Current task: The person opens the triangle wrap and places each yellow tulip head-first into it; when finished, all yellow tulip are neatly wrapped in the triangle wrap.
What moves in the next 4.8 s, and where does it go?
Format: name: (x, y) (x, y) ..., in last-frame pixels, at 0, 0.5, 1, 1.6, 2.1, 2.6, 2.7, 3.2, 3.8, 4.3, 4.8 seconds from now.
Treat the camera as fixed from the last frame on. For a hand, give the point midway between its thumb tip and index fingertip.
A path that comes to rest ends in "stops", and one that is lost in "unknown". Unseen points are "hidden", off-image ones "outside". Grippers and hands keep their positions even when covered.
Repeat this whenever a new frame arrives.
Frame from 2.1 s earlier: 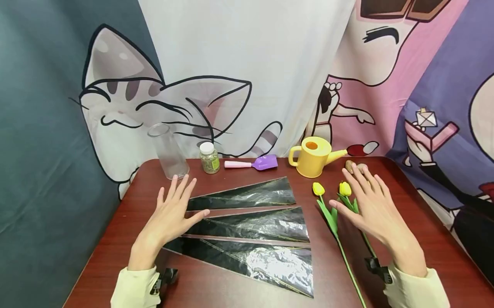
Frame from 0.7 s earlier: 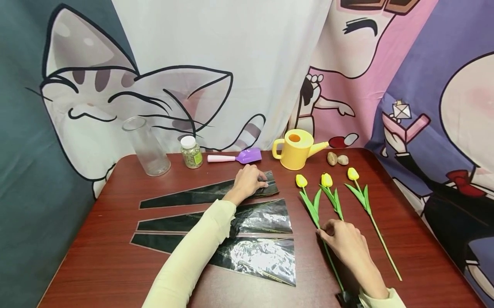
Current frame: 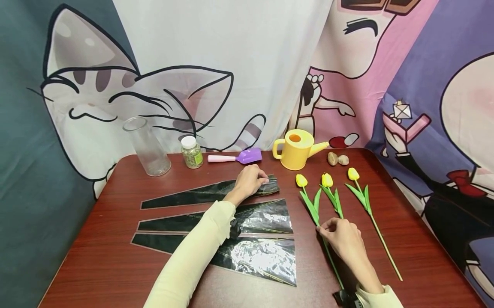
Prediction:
yellow tulip: (317, 223) (319, 225) (321, 222) (322, 212) (329, 187) (337, 169) (334, 169) (324, 170) (297, 171) (281, 177) (281, 180)
right hand: (321, 231) (323, 234) (325, 230) (327, 219) (329, 189) (329, 169) (327, 169) (318, 171) (293, 173) (278, 180) (281, 178)

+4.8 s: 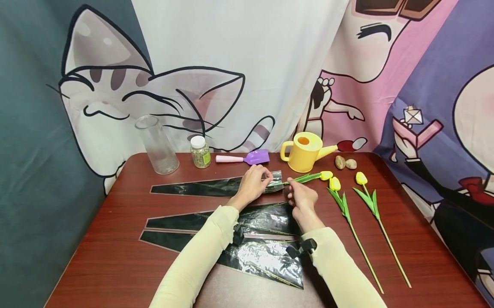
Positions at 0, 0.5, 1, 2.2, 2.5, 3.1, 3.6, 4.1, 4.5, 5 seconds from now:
yellow tulip: (289, 182) (287, 183) (287, 183) (275, 184) stops
right hand: (290, 180) (325, 159) (317, 176) (300, 181) (291, 183) (287, 182) (286, 184) (298, 177) (304, 184) (302, 184)

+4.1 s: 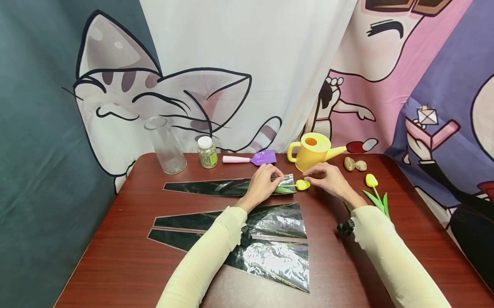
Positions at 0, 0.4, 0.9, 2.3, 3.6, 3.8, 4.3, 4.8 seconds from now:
yellow tulip: (280, 188) (281, 188) (280, 188) (245, 186) (241, 187) stops
yellow tulip: (352, 199) (352, 199) (352, 199) (352, 199) (352, 199) (352, 199) (363, 234) (366, 236)
black triangular flower wrap: (251, 221) (251, 221) (251, 221) (251, 221) (251, 221) (231, 224) (234, 224) (235, 227)
left hand: (282, 178) (283, 178) (283, 178) (284, 176) (294, 217) stops
right hand: (305, 178) (311, 186) (309, 185) (298, 183) (366, 218) (365, 226) (361, 229) (363, 230)

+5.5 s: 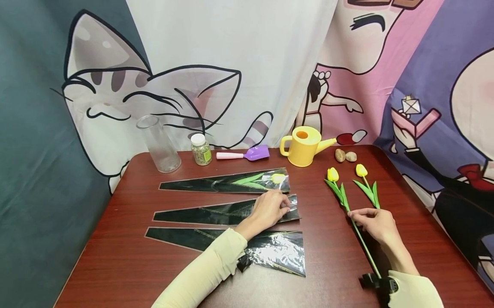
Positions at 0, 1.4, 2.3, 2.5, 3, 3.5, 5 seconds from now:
yellow tulip: (348, 210) (349, 200) (354, 195) (344, 196) (312, 201) (302, 206) (304, 208)
right hand: (351, 216) (351, 203) (352, 193) (343, 195) (313, 203) (305, 209) (334, 206)

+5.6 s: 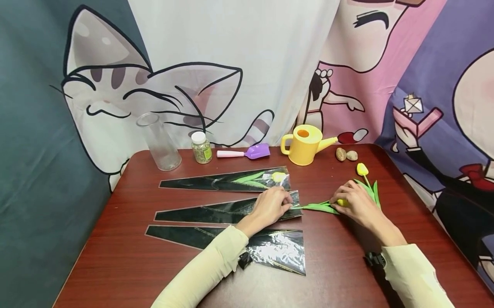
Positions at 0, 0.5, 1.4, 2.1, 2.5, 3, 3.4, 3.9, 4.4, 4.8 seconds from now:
yellow tulip: (303, 208) (302, 207) (294, 210) stops
right hand: (333, 206) (331, 206) (304, 208) (310, 199) (324, 203) (320, 206) (318, 205) (307, 204) (300, 206) (299, 206)

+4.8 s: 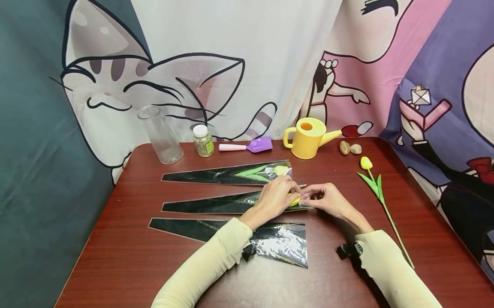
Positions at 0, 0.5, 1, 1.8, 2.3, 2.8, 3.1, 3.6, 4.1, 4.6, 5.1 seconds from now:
yellow tulip: (294, 203) (256, 204) stops
black triangular flower wrap: (255, 239) (255, 239) (255, 239) (255, 239) (230, 232) (231, 233) (231, 234) (227, 247) (229, 238) stops
left hand: (301, 195) (298, 194) (298, 195) (298, 225) (299, 242) (297, 244) (297, 241) (299, 233) stops
right hand: (301, 200) (308, 199) (332, 193) (383, 193) (390, 206) (388, 208) (389, 209) (388, 207) (384, 204) (385, 203) (385, 207)

